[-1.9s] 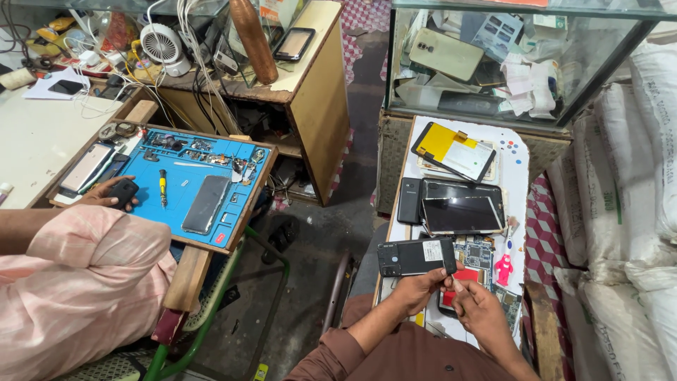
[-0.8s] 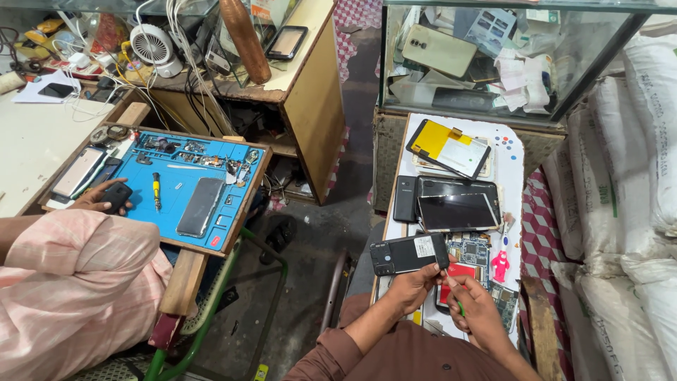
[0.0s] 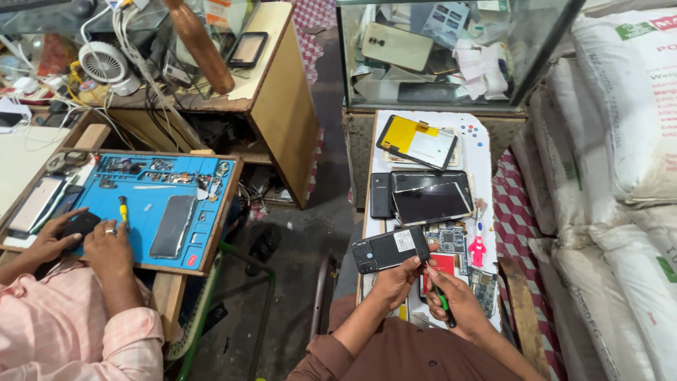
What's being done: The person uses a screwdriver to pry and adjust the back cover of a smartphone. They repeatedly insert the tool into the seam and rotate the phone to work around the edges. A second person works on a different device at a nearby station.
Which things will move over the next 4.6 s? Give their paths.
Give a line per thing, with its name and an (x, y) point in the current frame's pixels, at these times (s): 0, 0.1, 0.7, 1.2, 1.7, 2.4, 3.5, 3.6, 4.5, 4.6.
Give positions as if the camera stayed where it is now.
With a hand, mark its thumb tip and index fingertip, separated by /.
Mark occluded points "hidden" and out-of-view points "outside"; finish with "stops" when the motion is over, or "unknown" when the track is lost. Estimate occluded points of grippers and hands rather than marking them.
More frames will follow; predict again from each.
green and black screwdriver: (442, 301) (443, 301) (439, 297) (441, 298) (442, 298) (458, 298) (472, 300) (471, 299) (451, 300) (448, 300)
right hand: (435, 271)/(431, 287) (436, 272)/(431, 288) (432, 277)/(424, 283) (434, 273)/(424, 280) (436, 274)/(427, 284) (459, 281)/(448, 259) (488, 280)/(465, 265) (488, 271)/(459, 262) (432, 278)/(436, 265) (430, 278)/(433, 267)

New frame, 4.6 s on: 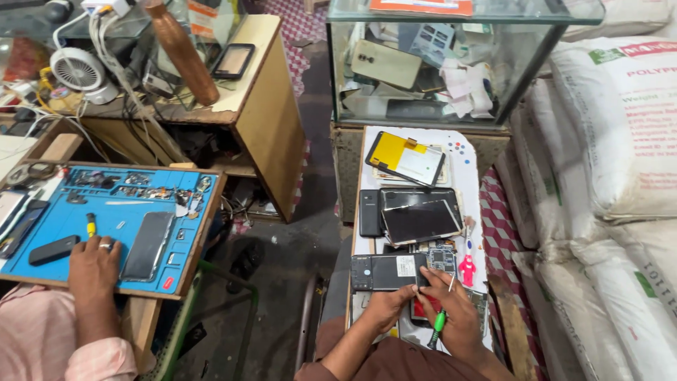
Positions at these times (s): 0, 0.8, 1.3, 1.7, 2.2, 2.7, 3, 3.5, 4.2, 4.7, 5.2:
black smartphone with white label: (389, 272) (385, 270) (381, 269) (381, 265) (347, 256) (373, 249) (375, 251) (384, 257) (380, 282) stops
green and black screwdriver: (440, 321) (427, 318) (425, 320) (451, 317) (482, 329) (504, 324) (517, 324) (515, 319) (507, 320) (493, 326) (499, 330)
left hand: (414, 288)/(416, 272) (410, 283)/(414, 280) (404, 279)/(411, 271) (403, 278)/(411, 273) (382, 263)/(384, 242) (404, 271)/(410, 251) (395, 274)/(411, 271) (398, 286)/(410, 284) (423, 308)/(426, 289) (422, 305)/(425, 290) (424, 301)/(425, 282)
right hand: (422, 298)/(425, 287) (420, 293)/(421, 274) (415, 291)/(417, 276) (435, 285)/(429, 271) (469, 300)/(456, 292) (483, 290)/(471, 278) (504, 298)/(478, 273) (496, 289)/(473, 284) (485, 303)/(468, 299) (460, 297)/(454, 305) (474, 307)/(449, 298)

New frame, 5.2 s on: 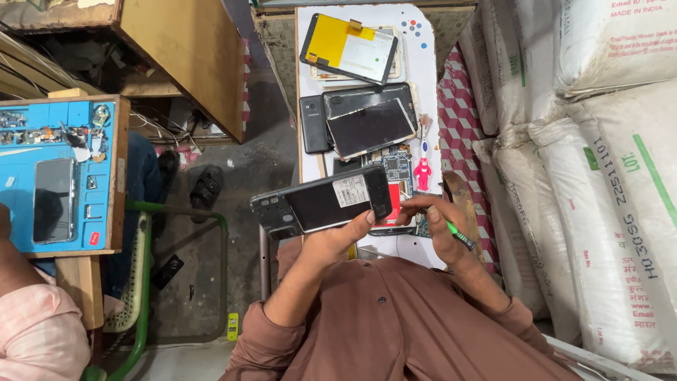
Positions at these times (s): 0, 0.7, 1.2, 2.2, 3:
black smartphone with white label: (322, 202) (350, 208) (355, 216) (343, 201) (351, 203)
green and black screwdriver: (453, 230) (427, 219) (398, 214) (404, 218) (412, 222)
left hand: (373, 214)/(373, 193) (371, 209)/(349, 163) (375, 214)/(367, 182) (372, 212)/(362, 172) (382, 214)/(388, 213)
right hand: (427, 211)/(403, 204) (400, 204)/(395, 187) (378, 211)/(379, 180) (384, 212)/(382, 191) (390, 209)/(391, 191)

